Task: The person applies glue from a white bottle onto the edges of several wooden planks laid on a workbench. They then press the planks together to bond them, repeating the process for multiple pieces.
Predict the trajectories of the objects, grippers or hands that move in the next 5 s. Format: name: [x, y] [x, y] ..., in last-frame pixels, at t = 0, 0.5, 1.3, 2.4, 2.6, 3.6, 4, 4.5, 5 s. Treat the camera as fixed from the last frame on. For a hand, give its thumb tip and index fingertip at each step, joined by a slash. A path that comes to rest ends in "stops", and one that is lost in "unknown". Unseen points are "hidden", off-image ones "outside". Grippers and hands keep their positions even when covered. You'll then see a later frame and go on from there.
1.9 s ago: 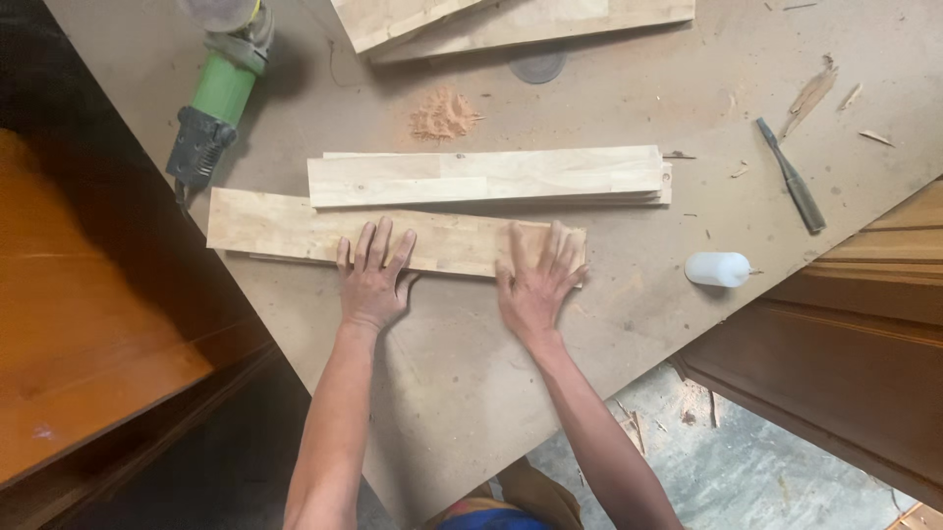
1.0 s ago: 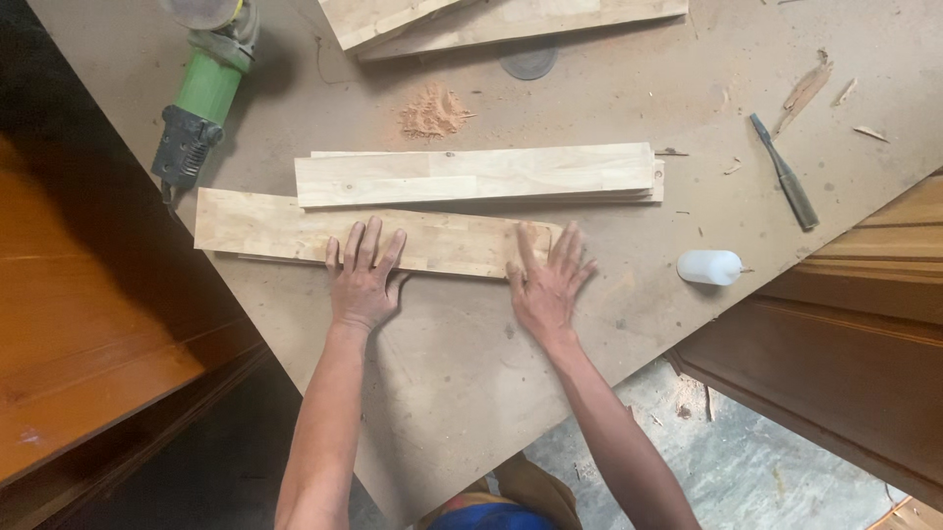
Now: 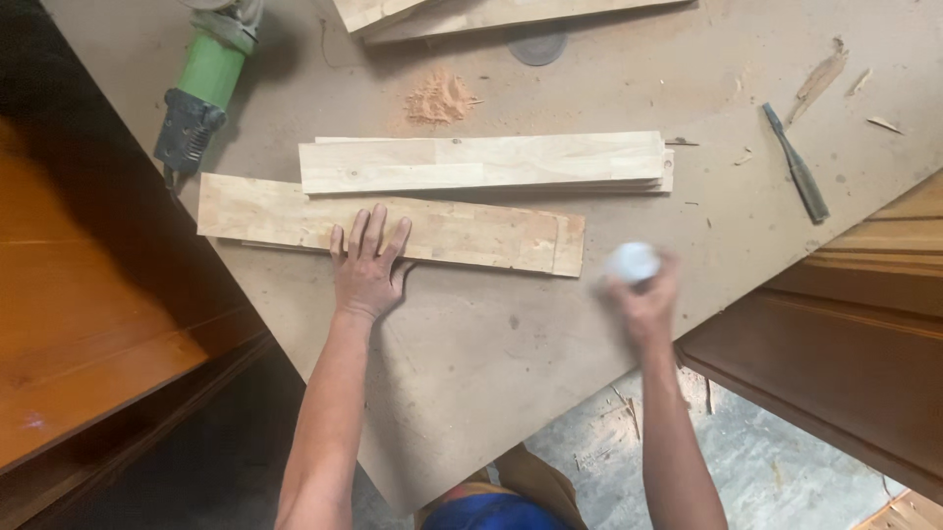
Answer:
white glue bottle: [634, 264] [568, 261] [569, 245] [579, 241] [602, 248] [569, 266] [563, 254] [574, 247] [685, 250]
right hand: [598, 281]/[644, 249] [566, 279]/[574, 247] [572, 239]/[572, 232] [583, 251]/[594, 228] [587, 267]/[606, 238] [557, 284]/[573, 253] [555, 258]/[561, 239] [574, 260]/[580, 224] [654, 238]/[709, 253]

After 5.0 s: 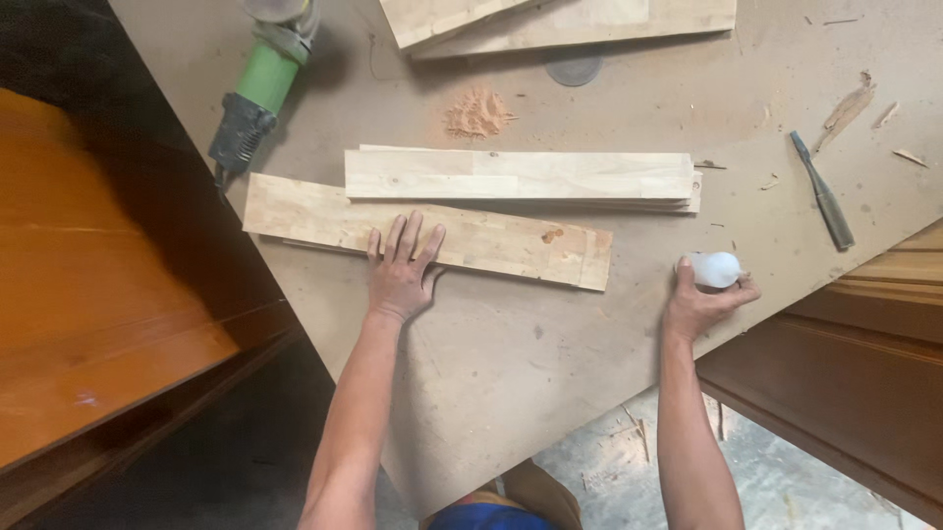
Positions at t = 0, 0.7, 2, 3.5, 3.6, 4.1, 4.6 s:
wooden plank with a brown knot: [415, 233] [421, 231] [418, 233] [421, 223] [420, 224] [432, 218] [432, 218]
left hand: [441, 266]/[446, 229] [431, 269]/[442, 205] [433, 268]/[441, 205] [434, 240]/[448, 230] [435, 237]/[450, 225] [489, 197]/[476, 178] [487, 104]/[491, 123]

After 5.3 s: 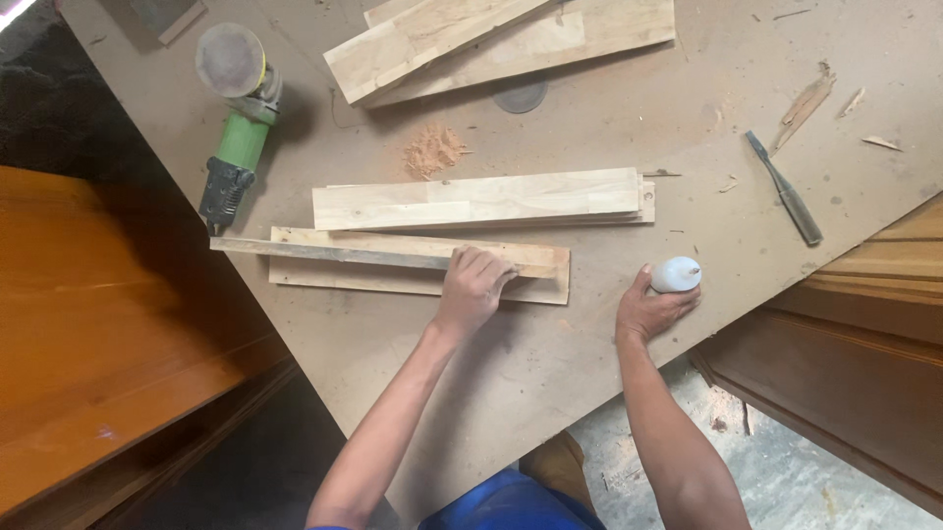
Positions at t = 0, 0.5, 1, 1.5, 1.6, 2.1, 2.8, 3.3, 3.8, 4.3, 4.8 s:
white glue bottle: [676, 275] [676, 275] [675, 273] [676, 273] [677, 274] [675, 274] [676, 273] [675, 271] [669, 287] [661, 288] [659, 291]
left hand: [516, 271]/[510, 273] [515, 269]/[516, 268] [517, 268]/[515, 263] [522, 270]/[520, 264] [521, 269]/[520, 264] [511, 264]/[515, 263] [514, 257]/[515, 267] [503, 244]/[513, 246] [498, 284]/[495, 235] [503, 304]/[495, 243] [441, 286]/[439, 232]
right hand: [648, 273]/[699, 284] [647, 272]/[699, 284] [645, 272]/[697, 283] [646, 272]/[698, 284] [644, 273]/[697, 284] [645, 272]/[697, 284] [644, 274]/[696, 285] [647, 271]/[699, 281] [637, 290]/[692, 289] [632, 293]/[676, 292] [630, 293]/[675, 293]

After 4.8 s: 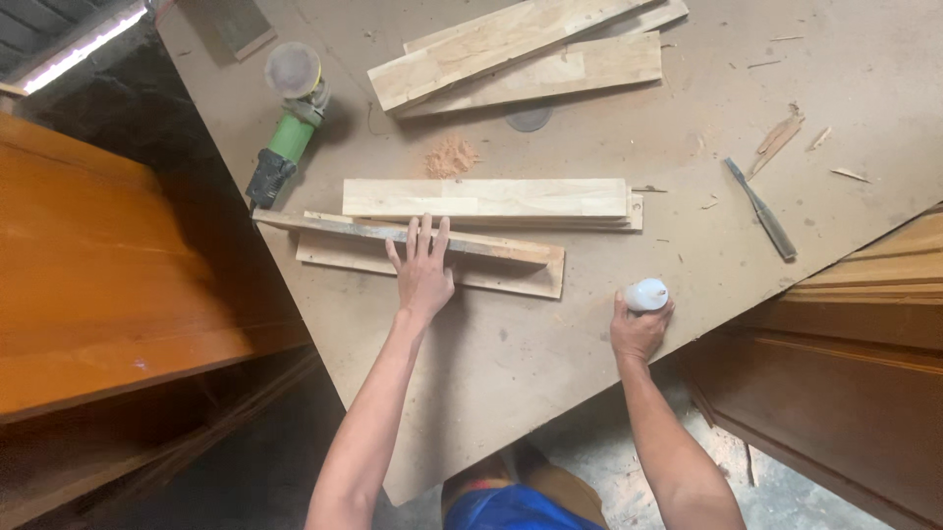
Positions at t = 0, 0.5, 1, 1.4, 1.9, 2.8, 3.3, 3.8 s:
wooden plank with a brown knot: [399, 238] [397, 262] [421, 255] [462, 174] [478, 147] stops
pale wooden plank: [485, 197] [485, 197] [485, 197] [485, 197] [485, 197] [478, 173] [495, 197] [496, 196]
left hand: [445, 272]/[448, 221] [427, 282]/[435, 265] [451, 267]/[461, 230] [506, 209]/[506, 135] [525, 180]/[529, 118] [482, 201]/[486, 164] [500, 232]/[507, 165] [476, 289]/[481, 234]

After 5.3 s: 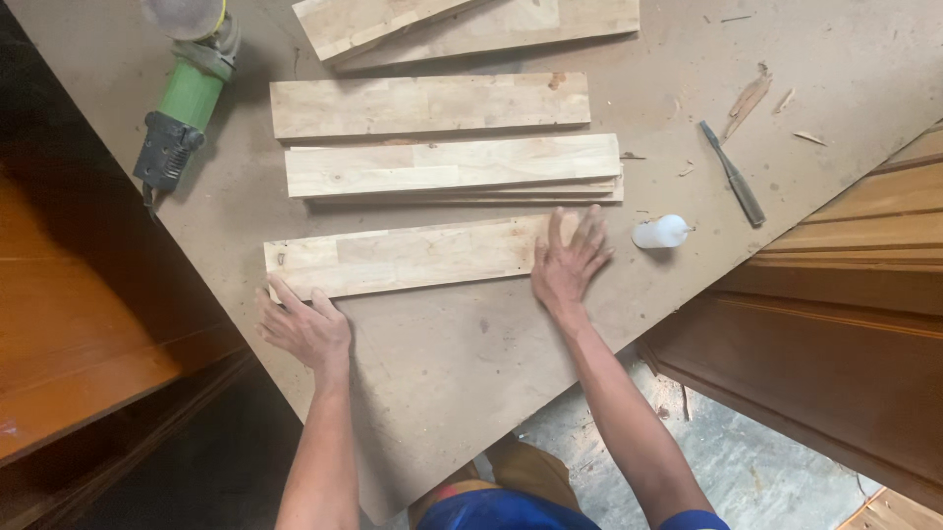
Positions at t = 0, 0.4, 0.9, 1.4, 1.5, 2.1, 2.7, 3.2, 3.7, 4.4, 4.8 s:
right hand: [540, 239]/[554, 210] [516, 244]/[532, 211] [491, 249]/[506, 219] [512, 246]/[539, 218] [504, 246]/[526, 217] [498, 250]/[512, 220] [499, 251]/[518, 219] [502, 250]/[522, 217] [505, 251]/[524, 220] [498, 260]/[517, 228] [499, 256]/[516, 225]

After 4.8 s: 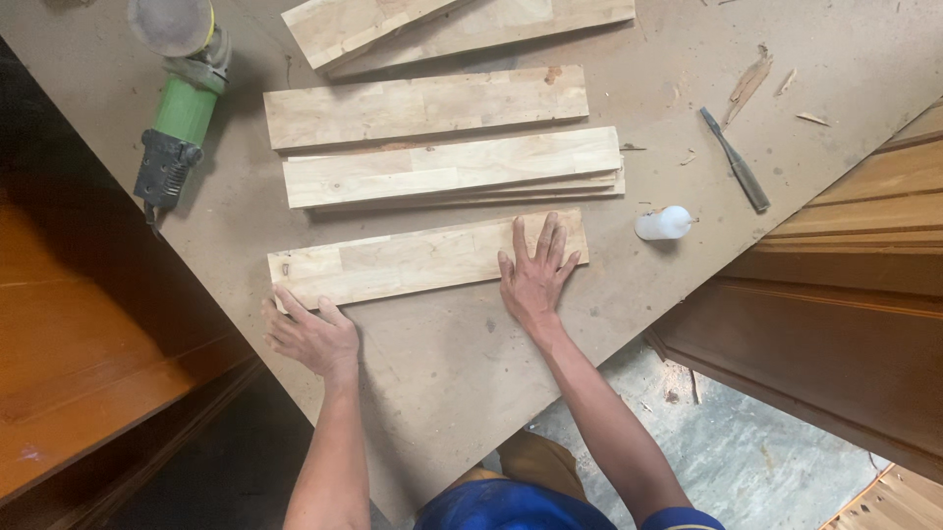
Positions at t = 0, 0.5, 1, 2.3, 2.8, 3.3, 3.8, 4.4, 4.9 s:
right hand: [500, 255]/[516, 223] [506, 247]/[518, 219] [494, 256]/[506, 224] [508, 253]/[523, 223] [510, 255]/[521, 226] [492, 250]/[503, 216] [521, 238]/[531, 210] [530, 244]/[545, 216] [514, 246]/[530, 217]

